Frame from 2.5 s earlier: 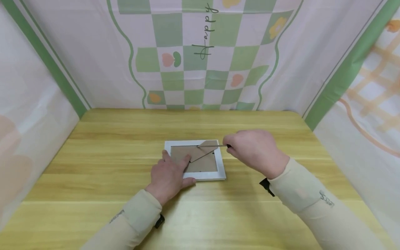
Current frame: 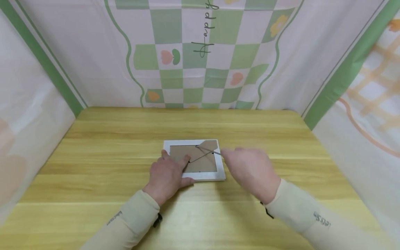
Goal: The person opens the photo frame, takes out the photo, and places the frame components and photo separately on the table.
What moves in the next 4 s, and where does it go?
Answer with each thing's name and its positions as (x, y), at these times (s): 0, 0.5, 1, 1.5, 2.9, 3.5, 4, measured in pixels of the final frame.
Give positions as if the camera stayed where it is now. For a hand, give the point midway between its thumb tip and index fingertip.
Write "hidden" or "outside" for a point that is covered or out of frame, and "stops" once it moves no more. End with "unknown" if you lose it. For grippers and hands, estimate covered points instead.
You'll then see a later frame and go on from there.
black-handled screwdriver: (218, 153) (217, 163) (219, 155) (216, 142) (219, 131) (219, 136) (213, 131)
right hand: (244, 158) (237, 173) (250, 164) (239, 140) (234, 128) (235, 136) (237, 121)

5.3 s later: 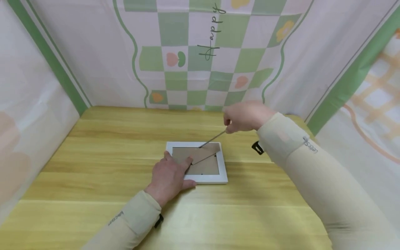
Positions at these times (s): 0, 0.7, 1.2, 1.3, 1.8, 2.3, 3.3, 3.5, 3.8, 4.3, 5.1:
white photo frame with brown backing: (196, 162) (195, 162) (195, 162) (196, 162) (195, 163) (194, 162) (195, 168) (196, 168) stops
black-handled screwdriver: (221, 133) (227, 141) (222, 142) (221, 143) (215, 158) (209, 162) (214, 153) (214, 152) (214, 151) (213, 148) (212, 147)
left hand: (202, 171) (201, 171) (193, 167) (191, 164) (194, 158) (195, 160) (196, 169) (195, 173) (192, 181) (193, 187) (198, 183)
right hand: (236, 131) (247, 146) (239, 154) (238, 156) (230, 172) (224, 176) (227, 167) (227, 165) (227, 164) (227, 160) (226, 157)

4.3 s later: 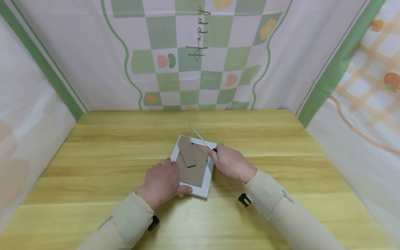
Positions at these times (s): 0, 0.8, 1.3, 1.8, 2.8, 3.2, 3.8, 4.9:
black-handled screwdriver: (207, 144) (206, 143) (206, 145) (207, 147) (210, 159) (208, 159) (204, 164) (206, 142)
left hand: (189, 183) (194, 178) (197, 175) (198, 173) stops
right hand: (221, 155) (220, 152) (220, 154) (221, 154) (226, 163) (226, 164) (223, 168) (221, 143)

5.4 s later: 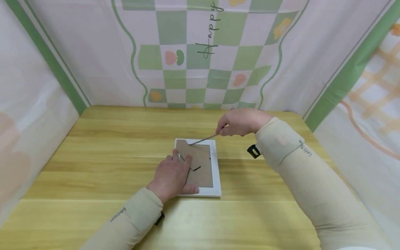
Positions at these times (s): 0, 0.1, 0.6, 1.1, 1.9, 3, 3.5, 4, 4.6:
black-handled screwdriver: (212, 136) (213, 137) (215, 148) (212, 151) (205, 145) (201, 130) (201, 125) (202, 122) (202, 120)
right hand: (227, 135) (228, 136) (231, 150) (235, 154) (230, 148) (222, 119) (218, 117) (218, 113) (220, 112)

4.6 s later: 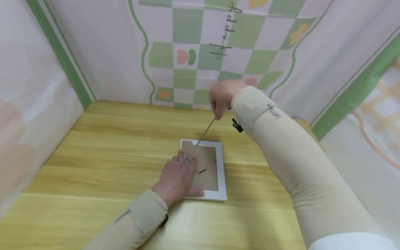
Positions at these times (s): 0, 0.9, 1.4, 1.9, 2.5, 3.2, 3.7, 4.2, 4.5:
black-handled screwdriver: (211, 123) (222, 122) (220, 140) (216, 146) (217, 151) (218, 155) (220, 152) (218, 145) (216, 142)
left hand: (208, 176) (208, 176) (209, 175) (209, 175) (191, 160) (194, 161) (192, 171) (194, 176) (196, 181)
right hand: (230, 115) (238, 124) (241, 150) (235, 158) (236, 163) (235, 166) (236, 165) (234, 158) (232, 154)

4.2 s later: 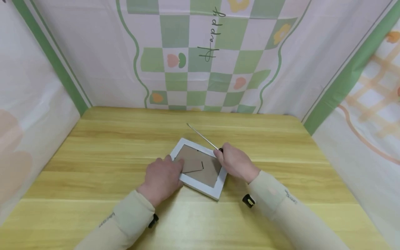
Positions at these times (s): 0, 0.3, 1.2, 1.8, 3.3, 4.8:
black-handled screwdriver: (211, 144) (210, 141) (215, 143) (217, 160) (214, 164) (211, 167)
left hand: (189, 174) (191, 179) (205, 176) stops
right hand: (228, 155) (225, 152) (233, 152) (233, 165) (231, 168) (228, 172)

